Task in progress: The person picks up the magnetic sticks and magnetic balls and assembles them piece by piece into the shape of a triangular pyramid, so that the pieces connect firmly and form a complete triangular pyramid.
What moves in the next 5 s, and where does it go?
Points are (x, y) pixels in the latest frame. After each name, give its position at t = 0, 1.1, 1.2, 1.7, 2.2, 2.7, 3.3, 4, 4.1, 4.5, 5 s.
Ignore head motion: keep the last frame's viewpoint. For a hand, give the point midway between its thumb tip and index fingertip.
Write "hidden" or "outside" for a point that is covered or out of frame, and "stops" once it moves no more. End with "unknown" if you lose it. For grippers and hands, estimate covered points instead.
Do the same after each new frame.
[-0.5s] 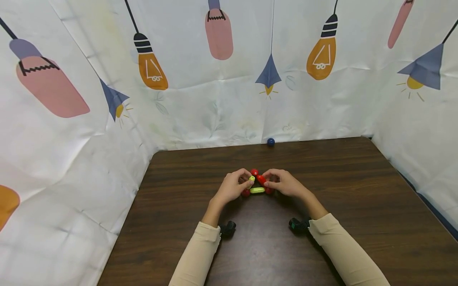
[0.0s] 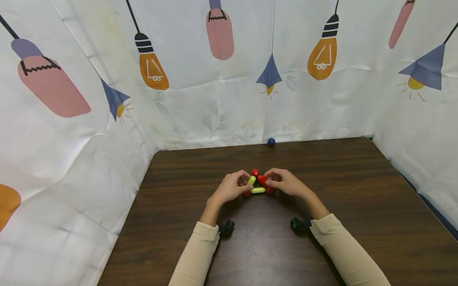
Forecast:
blue magnetic ball: (271, 142) (271, 142) (271, 142) (271, 143) (277, 150) (280, 156) (276, 159) (262, 165) (261, 167) (259, 169) (258, 170)
right hand: (258, 181) (267, 147) (266, 147) (263, 146) (268, 152) (271, 157) (267, 160) (254, 167) (253, 168) (251, 171) (251, 172)

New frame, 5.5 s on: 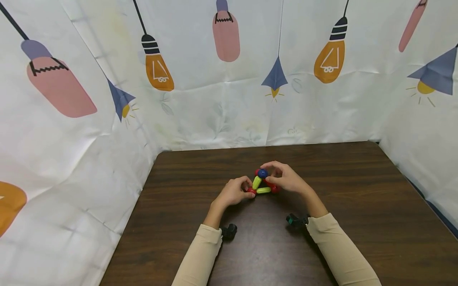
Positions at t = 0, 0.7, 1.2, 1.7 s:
left hand: (248, 193) (245, 189) (244, 187) (243, 185)
right hand: (258, 174) (264, 184) stops

